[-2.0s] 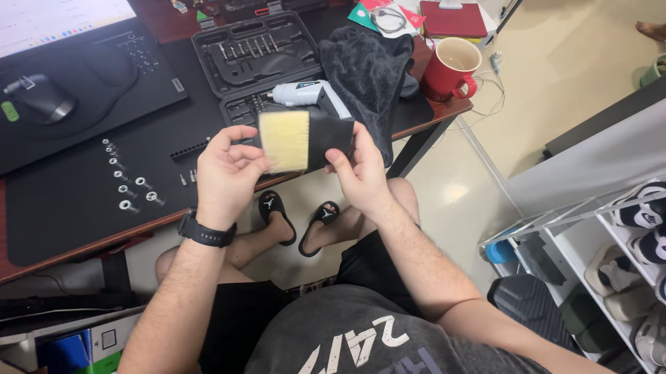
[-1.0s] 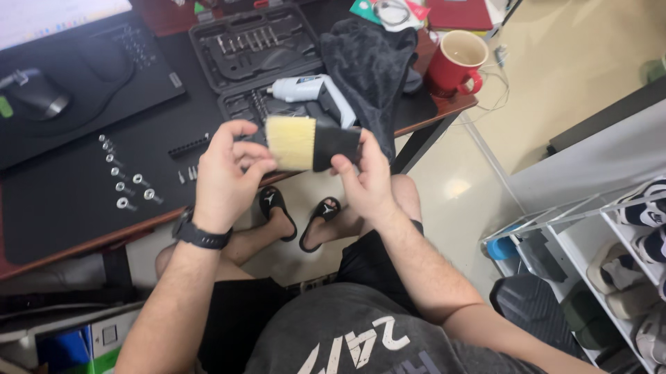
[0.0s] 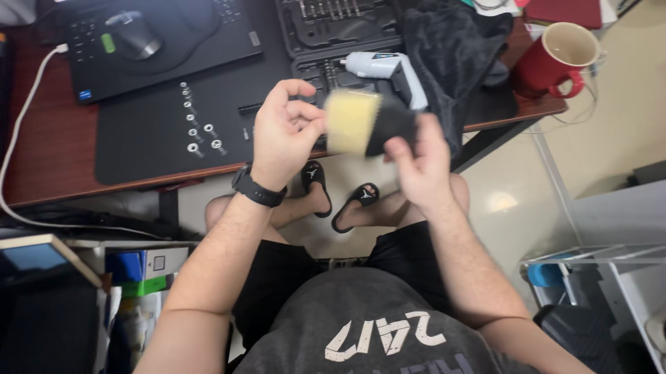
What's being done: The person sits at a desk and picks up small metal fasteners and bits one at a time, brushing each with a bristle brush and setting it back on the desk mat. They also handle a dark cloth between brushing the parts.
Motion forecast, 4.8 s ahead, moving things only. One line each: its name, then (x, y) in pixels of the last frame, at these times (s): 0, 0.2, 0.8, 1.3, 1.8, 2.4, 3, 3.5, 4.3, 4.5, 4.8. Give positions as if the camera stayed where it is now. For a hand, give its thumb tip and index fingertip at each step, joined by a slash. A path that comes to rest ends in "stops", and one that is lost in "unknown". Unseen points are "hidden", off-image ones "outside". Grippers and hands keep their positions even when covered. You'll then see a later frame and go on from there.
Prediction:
yellow-bristled brush with black handle: (370, 124) (386, 111) (371, 120) (345, 150) (368, 123) (372, 129) (366, 140) (360, 144) (386, 132) (364, 153) (361, 143)
small metal screwdriver bit: hidden hidden hidden hidden hidden (322, 127) hidden hidden (337, 123) stops
left hand: (325, 120)/(313, 92) (326, 123)/(313, 97) (320, 119)/(307, 98) (312, 114)/(308, 100) (305, 115)/(311, 109) (317, 128)/(319, 120) (321, 124)/(322, 115) (327, 120)/(330, 115) (333, 125)/(336, 118) (329, 120)/(333, 114) (323, 115)/(326, 107)
right hand: (387, 142)/(394, 122) (397, 133)/(406, 110) (386, 137)/(393, 116) (369, 156)/(374, 135) (380, 148)/(391, 128) (380, 150)/(386, 134) (381, 155)/(387, 135) (382, 156)/(390, 135) (395, 152)/(404, 132) (386, 157)/(395, 134) (380, 160)/(389, 137)

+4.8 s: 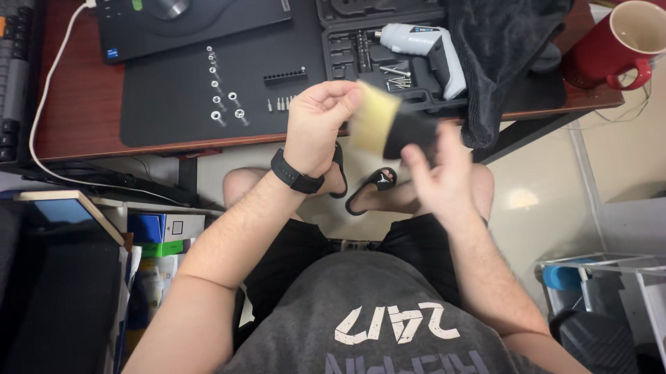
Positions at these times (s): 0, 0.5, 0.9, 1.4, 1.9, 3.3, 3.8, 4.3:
yellow-bristled brush with black handle: (394, 128) (419, 125) (412, 127) (406, 127) (431, 112) (406, 136) (417, 118) (419, 122)
left hand: (358, 94)/(361, 86) (360, 95)/(362, 88) (373, 114)/(365, 86) (368, 113)/(360, 89) (364, 117)/(364, 92) stops
right hand: (413, 148)/(425, 123) (428, 144)/(442, 124) (431, 143)/(446, 122) (429, 142)/(440, 118) (433, 142)/(446, 119) (426, 144)/(436, 121) stops

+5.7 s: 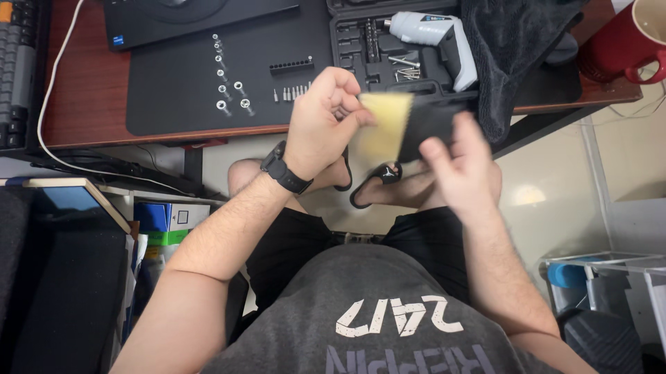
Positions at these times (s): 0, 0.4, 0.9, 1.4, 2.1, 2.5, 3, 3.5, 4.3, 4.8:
yellow-bristled brush with black handle: (408, 127) (412, 126) (397, 106) (423, 80) (330, 82) (223, 74) (228, 96) (288, 33) (427, 45) (427, 45)
small metal screwdriver bit: hidden hidden hidden hidden hidden hidden hidden hidden (377, 58) (466, 89)
dark gray cloth: (514, 42) (514, 42) (514, 42) (514, 42) (514, 42) (514, 42) (514, 42) (514, 42) (514, 42) (534, 33)
left hand: (367, 113)/(356, 94) (364, 108)/(352, 89) (351, 77)/(336, 57) (352, 81)/(338, 60) (265, 56)/(234, 43) (142, 98)/(104, 89) (139, 98)/(97, 89) (215, 81)/(184, 70) (368, 65)/(371, 53) (463, 91)/(469, 82)
right hand: (433, 137)/(439, 114) (436, 133)/(445, 108) (425, 119)/(440, 89) (432, 111)/(447, 84) (352, 85)/(361, 45) (224, 84)/(223, 42) (234, 97)/(230, 49) (300, 73)/(309, 25) (468, 60)/(501, 45) (532, 90)/(520, 91)

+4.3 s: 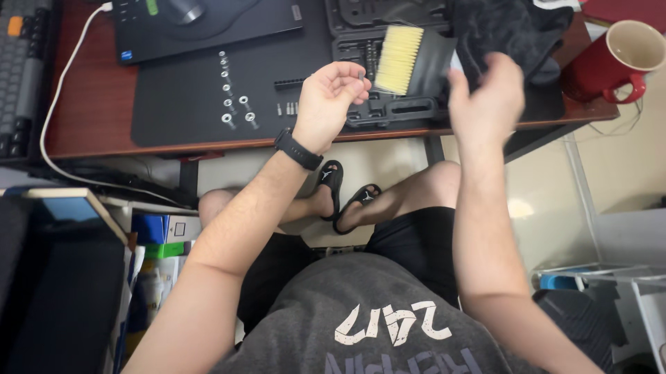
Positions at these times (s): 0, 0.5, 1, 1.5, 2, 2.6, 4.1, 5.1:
small metal screwdriver bit: (369, 76) (454, 106) (491, 101) (486, 103) (487, 101) (487, 107) (492, 100) (496, 99)
dark gray cloth: (510, 39) (515, 58) (529, 51) (526, 51) (530, 52) (532, 52) (533, 49) (542, 42)
left hand: (361, 82)/(364, 71) (451, 108)/(456, 100) (484, 104)/(489, 100) (479, 104)/(484, 101) (482, 101)/(487, 98) (480, 104)/(485, 100) (485, 99)/(488, 95) (487, 99)/(491, 96)
right hand: (455, 79)/(486, 67) (515, 107)/(504, 109) (494, 111)/(495, 100) (492, 106)/(494, 101) stops

